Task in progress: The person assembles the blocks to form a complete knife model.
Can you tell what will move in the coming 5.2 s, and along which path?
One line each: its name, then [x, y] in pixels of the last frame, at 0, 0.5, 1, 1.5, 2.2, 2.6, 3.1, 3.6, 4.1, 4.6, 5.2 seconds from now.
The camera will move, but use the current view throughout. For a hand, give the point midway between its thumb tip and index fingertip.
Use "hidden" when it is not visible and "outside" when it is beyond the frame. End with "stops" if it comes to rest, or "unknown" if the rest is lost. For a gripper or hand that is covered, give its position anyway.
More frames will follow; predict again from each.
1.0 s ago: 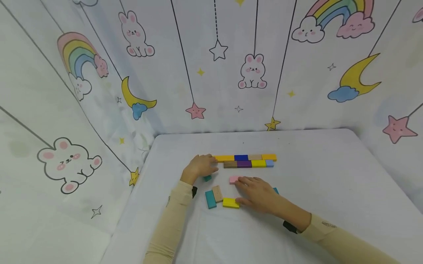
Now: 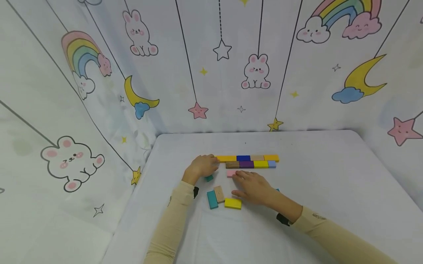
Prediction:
teal rectangular block: [208, 177] [208, 177] [208, 177] [208, 177] [208, 177] [208, 177] [208, 177] [207, 175] [210, 177] [215, 178] [220, 179]
right hand: [234, 186] [232, 184] [232, 183] [232, 182] [228, 182] [220, 185] [213, 185] [211, 188] [215, 188] [218, 189] [222, 193]

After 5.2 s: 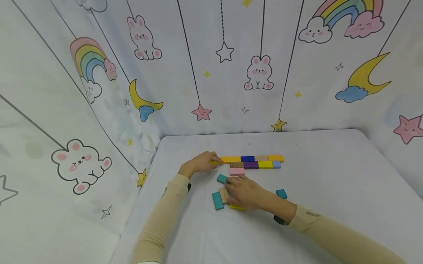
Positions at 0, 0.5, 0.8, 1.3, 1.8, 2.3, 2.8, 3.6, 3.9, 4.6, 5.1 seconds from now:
teal rectangular block: [224, 180] [229, 181] [233, 182] [236, 183] [242, 182] [247, 182] [252, 181] [255, 176] [254, 175] [253, 172] [253, 171]
right hand: [227, 194] [230, 196] [234, 197] [238, 198] [243, 198] [248, 197] [253, 196] [255, 190] [254, 188] [254, 185] [253, 184]

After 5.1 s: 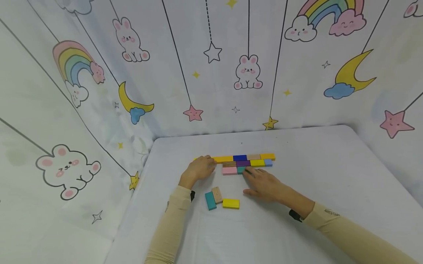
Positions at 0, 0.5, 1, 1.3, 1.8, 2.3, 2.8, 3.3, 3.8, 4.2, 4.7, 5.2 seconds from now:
yellow rectangular block: [231, 204] [231, 204] [231, 204] [231, 204] [231, 204] [231, 204] [231, 203] [236, 202] [237, 201] [240, 199] [244, 196] [248, 192]
right hand: [245, 183] [244, 183] [239, 187] [237, 194] [233, 212] [230, 223] [230, 227] [232, 222] [236, 221] [238, 219] [241, 214] [246, 208]

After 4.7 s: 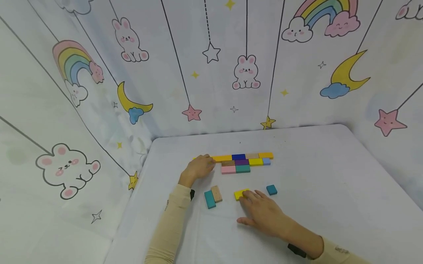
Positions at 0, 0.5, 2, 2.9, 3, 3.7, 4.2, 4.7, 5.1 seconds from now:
yellow rectangular block: [243, 194] [247, 190] [256, 178] [259, 172] [258, 171] [257, 168] stops
right hand: [240, 212] [246, 206] [255, 193] [256, 186] [257, 185] [256, 181] [255, 180] [252, 179] [237, 188]

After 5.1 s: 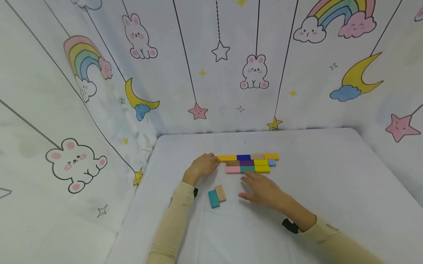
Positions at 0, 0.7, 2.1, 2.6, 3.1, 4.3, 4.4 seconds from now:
natural wood block: [221, 193] [221, 194] [228, 194] [232, 194] [232, 192] [232, 182] [232, 181]
right hand: [242, 189] [226, 202] [229, 210] [232, 212] [232, 208] [230, 197] [231, 196]

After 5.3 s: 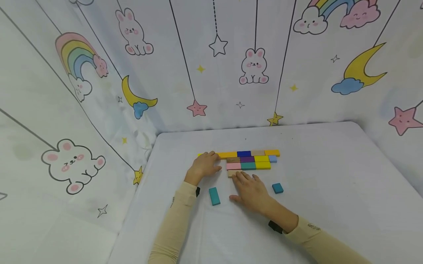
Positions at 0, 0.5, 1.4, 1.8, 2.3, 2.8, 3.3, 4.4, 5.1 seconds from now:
teal rectangular block: [214, 196] [214, 196] [214, 196] [214, 196] [216, 196] [224, 197] [232, 196] [247, 189] [250, 185]
right hand: [233, 188] [232, 188] [228, 188] [218, 205] [218, 211] [224, 214] [230, 215] [244, 208] [248, 203]

